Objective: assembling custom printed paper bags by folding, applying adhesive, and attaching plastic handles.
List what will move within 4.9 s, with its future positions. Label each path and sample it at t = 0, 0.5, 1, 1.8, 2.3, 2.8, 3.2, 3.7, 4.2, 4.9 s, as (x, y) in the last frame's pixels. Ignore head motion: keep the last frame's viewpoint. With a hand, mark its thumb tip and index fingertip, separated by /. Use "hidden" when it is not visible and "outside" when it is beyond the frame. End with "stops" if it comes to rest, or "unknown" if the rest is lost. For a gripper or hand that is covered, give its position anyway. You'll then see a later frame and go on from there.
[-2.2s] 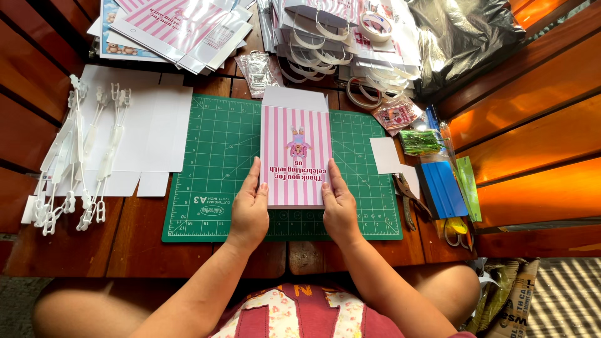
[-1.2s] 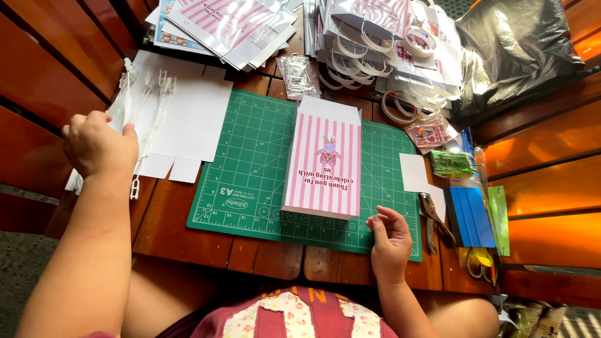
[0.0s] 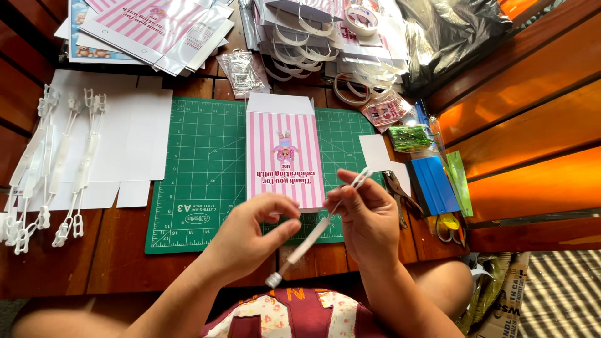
pink striped paper bag: (284, 155) (284, 155) (284, 155) (284, 155) (284, 155) (284, 155) (284, 155) (280, 144) (273, 147) (278, 143)
white plastic handle: (309, 240) (289, 255) (306, 251) (312, 262) (334, 257) (339, 259) (342, 259) (346, 260) (355, 262) (327, 261)
white plastic handle: hidden hidden hidden (66, 128) (357, 210) (364, 178) (358, 175) stops
left hand: (299, 225)/(297, 222) (315, 197)/(315, 189) (105, 145)/(82, 137) (68, 131)/(77, 134) (315, 241)/(314, 230) (242, 221)/(224, 193) (253, 217)/(239, 199) (276, 199)/(259, 193) (295, 189)/(293, 196) (295, 191)/(290, 193)
right hand: (348, 191)/(342, 174) (317, 210)/(306, 196) (339, 205)/(333, 201) (333, 214)/(323, 208) (374, 199)/(355, 206) (362, 151)/(361, 161) (326, 219)/(330, 207) (314, 192)/(323, 201) (325, 207)/(317, 199) (309, 222)/(317, 219)

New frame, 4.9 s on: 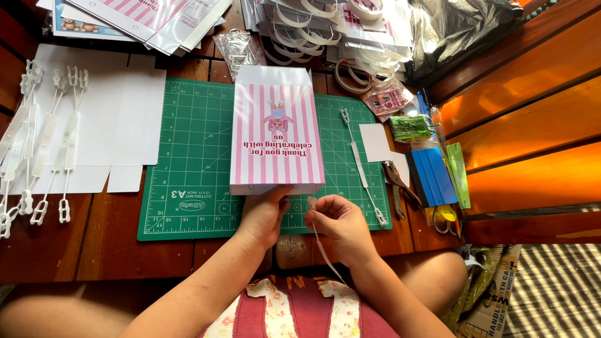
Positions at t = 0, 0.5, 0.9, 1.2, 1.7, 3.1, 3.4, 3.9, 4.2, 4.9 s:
pink striped paper bag: (276, 131) (270, 121) (274, 120) (276, 120) (279, 119) (274, 127) (275, 127) (290, 136) (294, 136) (300, 128)
white plastic handle: (324, 252) (314, 243) (315, 238) (316, 238) (317, 241) (313, 242) (312, 241) (320, 239) (305, 239) (297, 233)
left hand: (292, 181)/(287, 182) (294, 183)/(285, 186) (299, 177)/(295, 182) (306, 175)/(302, 181) (301, 183)/(301, 189) (305, 185)/(301, 194) (306, 185)/(302, 194) (262, 178)/(266, 182) (271, 183)/(277, 186) (278, 183)/(282, 188)
right hand: (306, 213)/(315, 209) (300, 200)/(304, 202) (304, 192)/(308, 193) (300, 190)/(301, 187) (302, 188)/(301, 187) (300, 196)/(302, 199) (299, 193)/(302, 197) (308, 192)/(310, 197) (291, 195)/(293, 200) (282, 193)/(287, 201)

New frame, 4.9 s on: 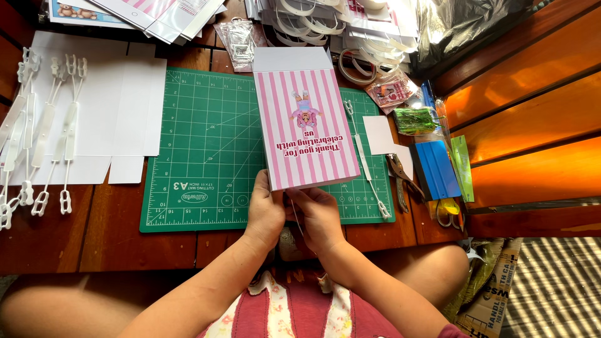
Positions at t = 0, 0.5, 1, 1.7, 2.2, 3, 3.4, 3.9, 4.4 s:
pink striped paper bag: (303, 119) (305, 119) (306, 118) (306, 118) (303, 124) (284, 127) (277, 134) (268, 128) (270, 130)
white plastic handle: (300, 225) (300, 226) (300, 225) (297, 224) (295, 226) (355, 238) (342, 241) (373, 236) hidden
left hand: (280, 175)/(285, 180) (280, 176)/(285, 180) (280, 174)/(284, 180) (289, 174)/(286, 182) (285, 178)/(282, 184) (256, 168)/(263, 171) (266, 198)/(221, 143) (277, 184)/(290, 148) (276, 177)/(291, 152)
right hand: (285, 186)/(289, 193) (285, 186)/(289, 193) (286, 187)/(291, 193) (285, 188)/(289, 195) (283, 192)/(287, 198) (332, 179)/(332, 174) (320, 177)/(325, 182) (350, 180)/(340, 174) (412, 181)/(404, 147)

